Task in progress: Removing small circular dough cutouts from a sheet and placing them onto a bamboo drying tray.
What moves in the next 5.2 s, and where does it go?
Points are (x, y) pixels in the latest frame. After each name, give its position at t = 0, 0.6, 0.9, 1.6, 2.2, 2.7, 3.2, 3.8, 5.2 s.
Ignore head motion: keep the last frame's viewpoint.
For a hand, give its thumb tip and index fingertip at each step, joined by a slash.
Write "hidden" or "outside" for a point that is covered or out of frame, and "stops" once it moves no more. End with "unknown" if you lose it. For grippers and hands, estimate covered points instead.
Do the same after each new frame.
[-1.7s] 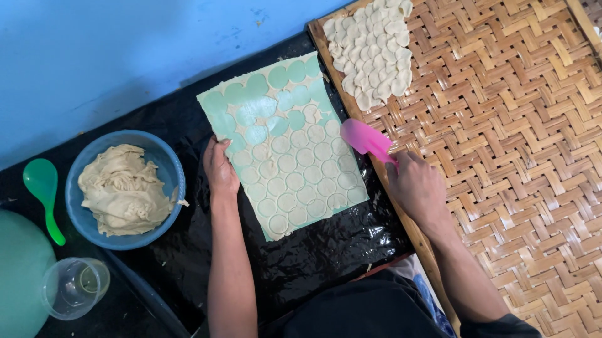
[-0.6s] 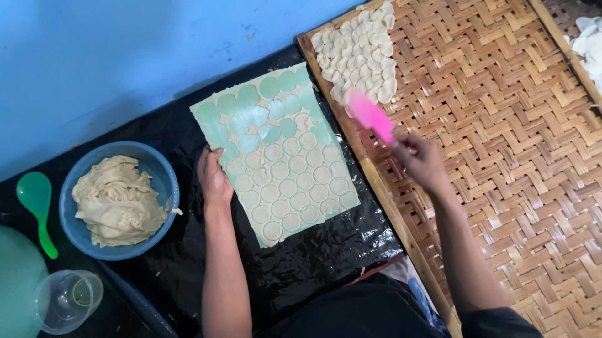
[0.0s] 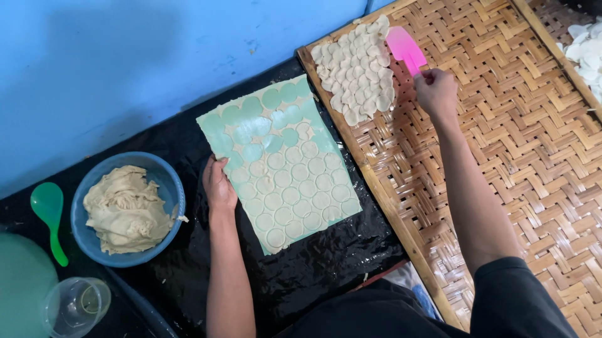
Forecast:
green plastic sheet with dough cutouts: (280, 163) (280, 165) (279, 163) (280, 170) (263, 171) (241, 148) (265, 156) (315, 155) (279, 149)
pink spatula: (407, 52) (414, 57) (412, 66) (367, 155) (366, 153) (346, 181) (334, 156) (402, 142) (366, 167)
left hand: (224, 160)/(226, 147) (224, 161)/(225, 150) (223, 159)/(224, 148) (220, 161)/(225, 150) (219, 190)/(217, 177) (221, 187)/(209, 180) (266, 202)/(247, 191) (216, 193)/(251, 173) (232, 167)/(237, 153)
right hand: (418, 75)/(420, 78) (424, 76)/(431, 79) (425, 92)/(432, 89) (384, 184)/(387, 178) (382, 184)/(383, 179) (316, 212)/(317, 208) (299, 189)/(300, 191) (357, 182)/(359, 184) (382, 203)/(383, 184)

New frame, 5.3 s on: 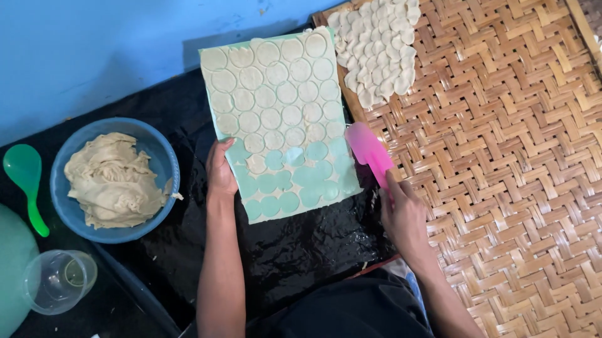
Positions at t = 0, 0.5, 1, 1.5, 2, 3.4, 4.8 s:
pink spatula: (372, 153) (362, 153) (358, 152) (362, 146) (447, 51) (355, 141) (341, 151)
small dough circle: (335, 130) (335, 130) (335, 130) (340, 124) (429, 26) (416, 33) (416, 33)
right hand: (384, 192)/(387, 173) (374, 189)/(378, 172) (369, 188)/(372, 171) (381, 187)/(379, 173) (448, 83)/(456, 74) (374, 173)/(377, 155) (360, 183)/(360, 173)

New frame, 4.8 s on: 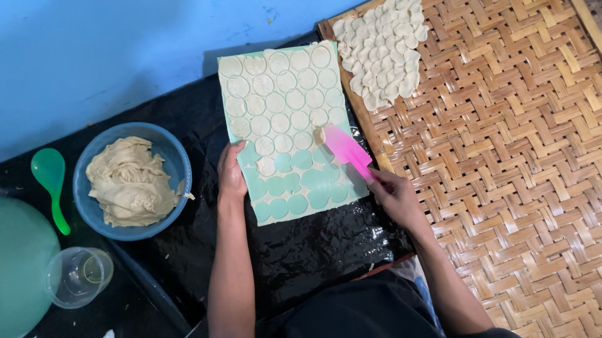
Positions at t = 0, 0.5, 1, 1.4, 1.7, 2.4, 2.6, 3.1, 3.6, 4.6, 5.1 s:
pink spatula: (349, 150) (355, 152) (354, 150) (348, 151) (375, 130) (440, 63) (444, 61) (350, 131) (342, 147) (332, 153) (342, 147)
small dough circle: (320, 136) (325, 135) (324, 138) (326, 132) (353, 108) (421, 44) (419, 46) (419, 46) hidden hidden hidden
small dough circle: (302, 140) (302, 140) (302, 140) (302, 140) (302, 140) (302, 140) (302, 140) (302, 140) (302, 140) (300, 143) (313, 134)
right hand: (368, 182)/(368, 172) (374, 183)/(370, 177) (371, 178)/(372, 165) (371, 182)/(365, 174) (392, 169)/(389, 158) (444, 93)/(451, 85) (447, 95)/(454, 80) (373, 161)/(374, 145) (363, 176)/(364, 159) (360, 180)/(356, 167) (371, 176)/(363, 165)

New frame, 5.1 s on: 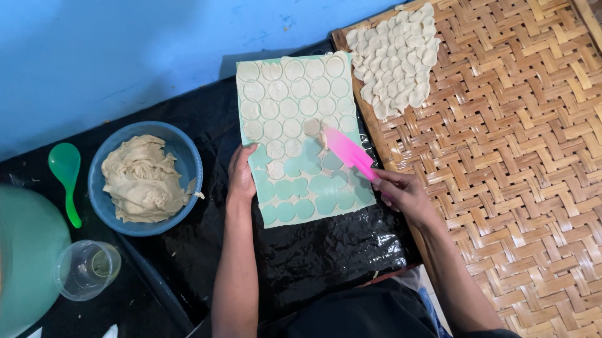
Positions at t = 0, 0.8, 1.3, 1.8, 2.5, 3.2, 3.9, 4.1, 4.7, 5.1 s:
pink spatula: (349, 153) (354, 154) (337, 164) (341, 153) (333, 177) (341, 159) (378, 134) (424, 98) (453, 89) (470, 89)
small dough circle: (322, 140) (325, 141) (305, 156) (308, 153) (305, 157) (308, 152) (355, 115) (409, 74) (439, 65) (434, 65)
right hand: (377, 183)/(370, 172) (376, 182)/(372, 175) (371, 191)/(363, 183) (367, 179)/(366, 163) (366, 199)/(360, 185) (365, 181)/(364, 167) (404, 168)/(396, 156) (436, 132)/(435, 124) (459, 116)/(465, 111) (470, 123)/(479, 109)

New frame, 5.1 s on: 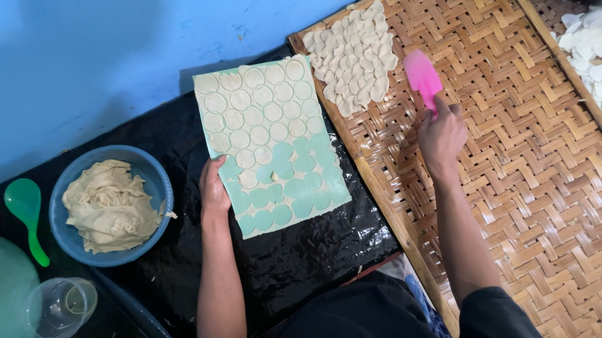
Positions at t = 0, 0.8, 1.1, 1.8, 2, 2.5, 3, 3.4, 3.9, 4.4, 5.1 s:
pink spatula: (425, 80) (298, 153) (296, 153) (291, 159) (291, 161) (303, 154) (295, 151) (293, 157) (292, 162) (404, 92) (414, 91)
small dough circle: (263, 155) (263, 155) (263, 155) (260, 151) (258, 154) (262, 152) (262, 152) (263, 151) (264, 155) (387, 72) (385, 76)
right hand: (429, 112)/(436, 98) (323, 180)/(320, 163) (321, 182)/(318, 164) (317, 181)/(315, 168) (319, 184)/(313, 172) (329, 178)/(329, 165) (322, 176)/(319, 161) (317, 177)/(317, 166) (324, 184)/(315, 177) (411, 128)/(415, 116) (423, 121)/(427, 106)

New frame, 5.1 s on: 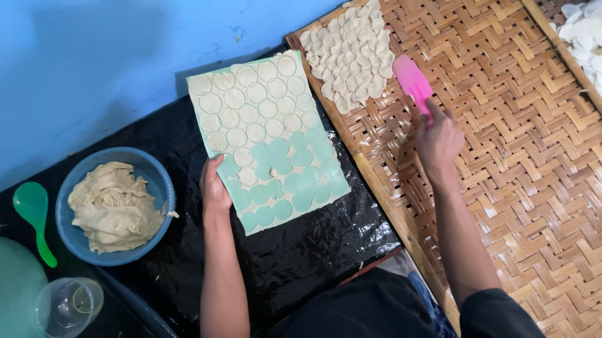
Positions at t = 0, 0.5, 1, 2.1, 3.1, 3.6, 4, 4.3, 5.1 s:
pink spatula: (415, 84) (410, 111) (347, 149) (278, 162) (273, 159) (271, 164) (281, 159) (365, 104) (417, 103)
small dough circle: (243, 157) (243, 157) (243, 157) (243, 157) (243, 157) (240, 161) (249, 156) (343, 82) (394, 80)
right hand: (425, 115)/(429, 100) (420, 147)/(426, 129) (367, 182)/(369, 165) (308, 186)/(303, 171) (302, 178)/(297, 164) (303, 182)/(297, 170) (318, 180)/(308, 169) (387, 137)/(384, 128) (428, 132)/(433, 123)

